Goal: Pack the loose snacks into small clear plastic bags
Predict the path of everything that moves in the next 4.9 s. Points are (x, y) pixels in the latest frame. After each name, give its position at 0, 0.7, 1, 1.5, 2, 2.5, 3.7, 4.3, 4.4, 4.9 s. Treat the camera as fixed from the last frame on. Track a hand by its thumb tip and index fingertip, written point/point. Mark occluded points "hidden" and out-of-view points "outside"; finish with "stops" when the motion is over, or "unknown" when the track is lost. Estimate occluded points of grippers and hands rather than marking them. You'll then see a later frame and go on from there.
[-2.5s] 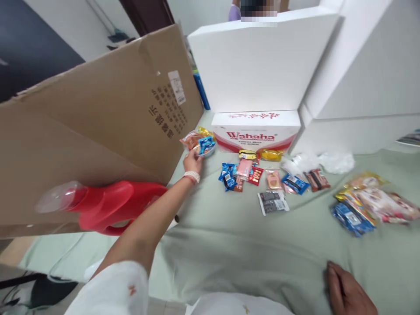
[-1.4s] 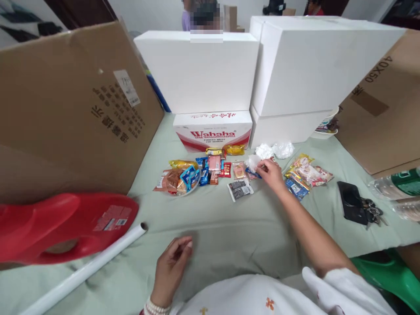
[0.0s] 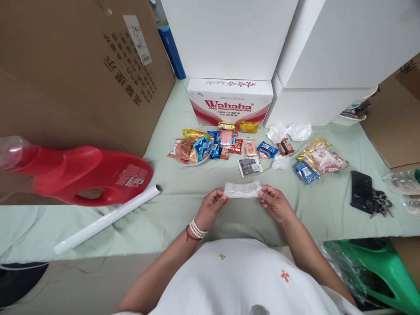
clear plastic wrap piece: (242, 190) (246, 194) (243, 194) (245, 192) (239, 188) (242, 189) (248, 195) (250, 199) (248, 196) (236, 196)
left hand: (227, 194)/(224, 198) (240, 193)/(237, 197) (225, 186)/(220, 190) (244, 196)/(240, 201) (234, 190)/(232, 194) (234, 192)/(236, 194) (241, 184)/(238, 189) (227, 193)/(221, 198) (225, 194)/(221, 199) (232, 202)/(228, 207)
right hand: (260, 192)/(262, 192) (251, 196)/(253, 196) (264, 204)/(271, 213) (243, 196)/(243, 197) (243, 203)/(244, 201) (244, 195)/(248, 200) (250, 196)/(253, 201) (267, 191)/(271, 195) (266, 192)/(271, 197) (239, 201)/(241, 200)

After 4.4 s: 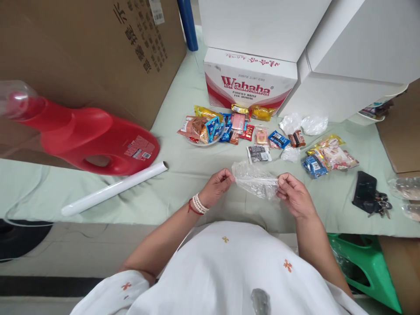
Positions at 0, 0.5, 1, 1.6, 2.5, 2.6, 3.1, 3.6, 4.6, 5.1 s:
clear plastic wrap piece: (256, 183) (245, 182) (246, 186) (249, 192) (252, 196) (252, 196) (250, 193) (247, 192) (243, 185) (237, 188)
left hand: (236, 177)/(229, 182) (244, 185)/(237, 190) (244, 184)/(238, 191) (240, 182)/(234, 190) (241, 182)/(236, 189) (241, 183)/(236, 190) (236, 198)/(240, 201) (229, 188)/(231, 192) (219, 171)/(218, 179) (215, 170)/(213, 180)
right hand: (278, 180)/(280, 185) (251, 184)/(251, 185) (247, 186)/(247, 189) (254, 185)/(256, 189) (255, 186)/(257, 190) (256, 186)/(257, 189) (260, 187)/(261, 191) (255, 186)/(255, 188) (288, 170)/(284, 172) (254, 187)/(255, 193)

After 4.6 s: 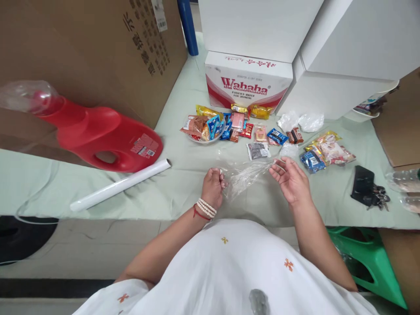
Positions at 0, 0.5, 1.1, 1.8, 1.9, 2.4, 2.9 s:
clear plastic wrap piece: (244, 177) (238, 180) (237, 174) (242, 178) (243, 179) (242, 186) (242, 186)
left hand: (221, 166)/(220, 174) (217, 165)/(215, 175) (211, 175)/(209, 172) (222, 194)/(216, 172) (221, 193)/(217, 174) (223, 199)/(224, 180) (220, 206)/(219, 185)
right hand: (286, 162)/(283, 165) (255, 179)/(256, 187) (269, 180)/(271, 182) (268, 174)/(269, 168) (270, 173)/(274, 165) (290, 186)/(287, 182) (265, 165)/(261, 153)

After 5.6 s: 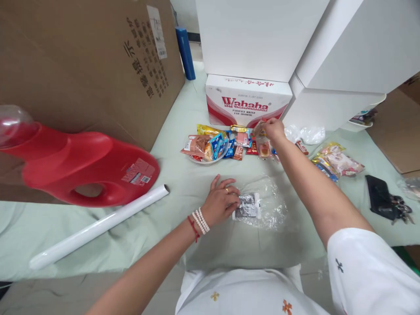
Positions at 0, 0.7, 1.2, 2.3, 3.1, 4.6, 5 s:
clear plastic wrap piece: (259, 206) (259, 206) (259, 206) (259, 206) (248, 210) (237, 203) (243, 208)
black and white snack packet: (247, 207) (247, 207) (247, 207) (247, 207) (247, 207) hidden (234, 211)
brown and red snack packet: (260, 133) (250, 206) (239, 212) (252, 213) (252, 213) (246, 205) (245, 206)
left hand: (238, 202)/(239, 205) (225, 216)/(221, 226) (211, 235)/(222, 200) (213, 226)/(217, 206) (212, 214)/(211, 220) (234, 210)/(239, 211) (230, 190)/(228, 165)
right hand: (261, 124)/(264, 125) (260, 207)/(262, 209) (246, 218)/(231, 203) (271, 256)/(262, 231) (271, 204)/(269, 208) (256, 219)/(237, 210) (254, 221)/(235, 214)

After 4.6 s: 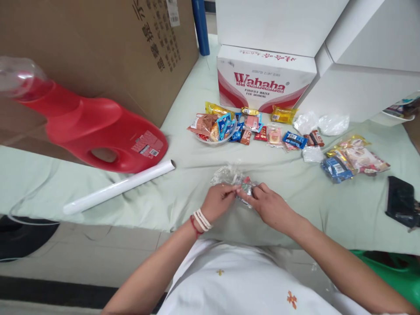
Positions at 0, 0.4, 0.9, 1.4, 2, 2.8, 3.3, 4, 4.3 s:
clear plastic wrap piece: (236, 184) (241, 188) (240, 189) (254, 193) (251, 192) (244, 192) (240, 190) (364, 197) (357, 183)
brown and red snack packet: (246, 188) (245, 189) (246, 189) (252, 193) (253, 192) (244, 191) (242, 189) (365, 197) (357, 183)
left hand: (233, 192)/(239, 194) (232, 172)/(232, 147) (221, 184)/(217, 172) (242, 189)/(247, 190) (251, 201)/(259, 195) (243, 189)/(245, 189) (240, 184)/(232, 183) (216, 198)/(211, 196) (217, 206)/(208, 201)
right hand: (255, 203)/(237, 192) (253, 204)/(235, 195) (253, 205)/(235, 195) (252, 206)/(238, 198) (267, 192)/(265, 193) (250, 185)/(249, 187) (236, 209)/(238, 182) (371, 194)/(366, 194) (362, 181)/(361, 180)

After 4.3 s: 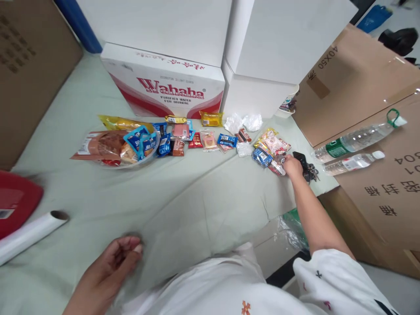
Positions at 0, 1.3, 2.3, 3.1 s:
clear plastic wrap piece: (279, 164) (275, 171) stops
clear plastic wrap piece: (244, 149) (213, 203) (188, 195) (198, 199)
brown and red snack packet: (279, 164) (275, 171) stops
left hand: (150, 245)/(141, 242) (184, 216)/(183, 220) (166, 227)/(165, 231) (172, 207)/(171, 212)
right hand: (281, 161)/(281, 160) (226, 193)/(231, 199) (196, 202)/(198, 199) (216, 216)/(217, 218)

